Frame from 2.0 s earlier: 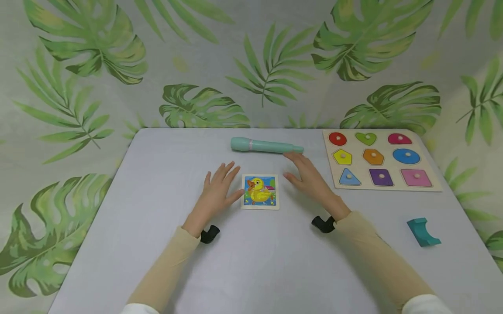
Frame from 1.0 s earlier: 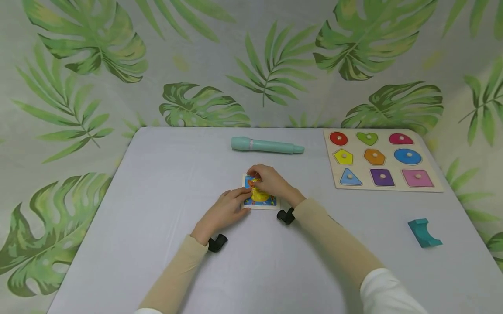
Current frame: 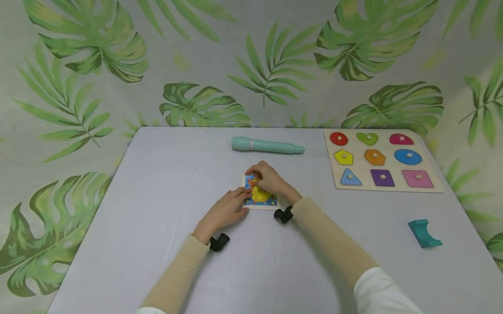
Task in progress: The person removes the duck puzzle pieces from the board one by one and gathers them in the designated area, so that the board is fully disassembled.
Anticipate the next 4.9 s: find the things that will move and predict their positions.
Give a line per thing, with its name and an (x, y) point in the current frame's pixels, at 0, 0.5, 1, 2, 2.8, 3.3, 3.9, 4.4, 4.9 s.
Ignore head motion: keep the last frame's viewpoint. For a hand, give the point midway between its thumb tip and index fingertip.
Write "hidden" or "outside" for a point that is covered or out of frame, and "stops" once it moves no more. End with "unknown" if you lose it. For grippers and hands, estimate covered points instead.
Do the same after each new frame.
blue puzzle piece with orange beak: (250, 181) (251, 179) (287, 177) hidden (289, 180) stops
puzzle piece with duck head: (257, 183) (257, 183) (257, 183) (257, 183) (260, 181) (261, 181) (261, 179) (296, 177) (300, 180)
right hand: (255, 178) (254, 174) (289, 172) (279, 175) (263, 183) (264, 180) (266, 174) (299, 172) (305, 176)

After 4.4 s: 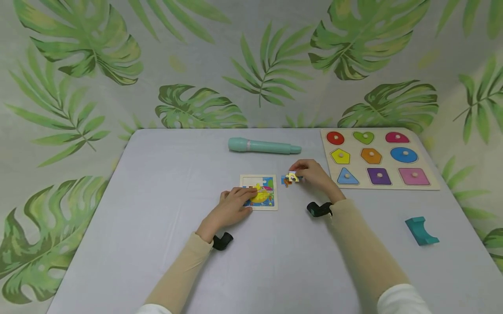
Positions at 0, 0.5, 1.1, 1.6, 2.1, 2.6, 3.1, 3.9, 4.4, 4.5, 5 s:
blue and green corner puzzle piece: (268, 182) (268, 182) (268, 182) (267, 183) (267, 181) (275, 181) (312, 179) stops
right hand: (296, 172) (302, 175) (286, 178) (272, 185) (271, 180) (279, 175) (315, 174) (315, 176) (289, 181) (283, 184) (273, 190)

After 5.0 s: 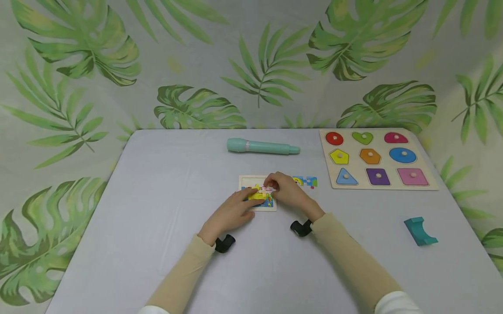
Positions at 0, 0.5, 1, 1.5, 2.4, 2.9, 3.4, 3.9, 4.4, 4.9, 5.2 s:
pink and yellow duck tail puzzle piece: (268, 191) (267, 190) (282, 188) (310, 192) stops
yellow duck body puzzle piece: (259, 193) (259, 193) (259, 193) (259, 193) (259, 193) (259, 193) (256, 191) (255, 190) (280, 188) (299, 192) (299, 192)
right hand: (272, 190) (270, 188) (285, 183) (312, 187) (306, 186) (270, 188) (264, 188) (260, 187) (283, 182) (301, 185) (302, 186)

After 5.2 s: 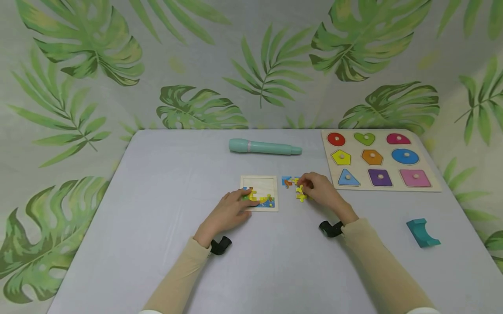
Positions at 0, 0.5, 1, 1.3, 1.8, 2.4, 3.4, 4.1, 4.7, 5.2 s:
blue and yellow duck chest puzzle piece: (249, 194) (249, 194) (249, 194) (249, 194) (248, 191) (274, 188) (288, 193) (287, 193) hidden hidden
right hand: (303, 187) (301, 184) (268, 189) (258, 190) (254, 188) (277, 183) (302, 191) (301, 191) (277, 199) (274, 200)

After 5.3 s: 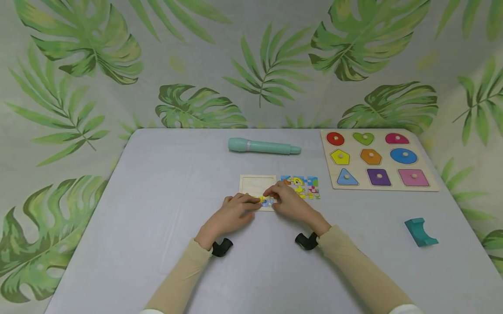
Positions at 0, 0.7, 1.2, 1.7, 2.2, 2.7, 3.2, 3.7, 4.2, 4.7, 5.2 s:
blue water corner puzzle piece: (267, 202) (282, 199) (312, 206) (315, 207) stops
yellow and blue duck belly puzzle piece: (261, 201) (261, 201) (261, 201) (261, 201) (261, 201) (261, 201) (257, 201) (257, 201) (281, 199) (298, 204) (300, 205)
right hand: (272, 200) (285, 193) (314, 198) (318, 199) (319, 197) (279, 198) (263, 198) (261, 197) (286, 193) (302, 198) (303, 201)

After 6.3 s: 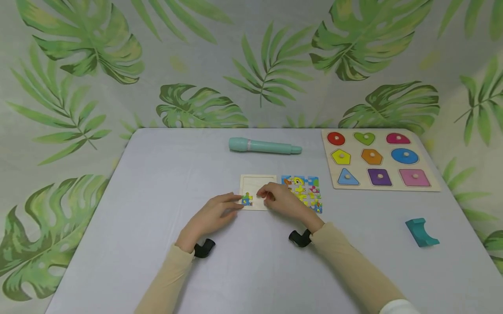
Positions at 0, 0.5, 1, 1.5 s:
blue corner puzzle piece with green plants: (247, 201) (247, 200) (257, 199) (286, 203)
right hand: (265, 198) (253, 196) (263, 191) (290, 195)

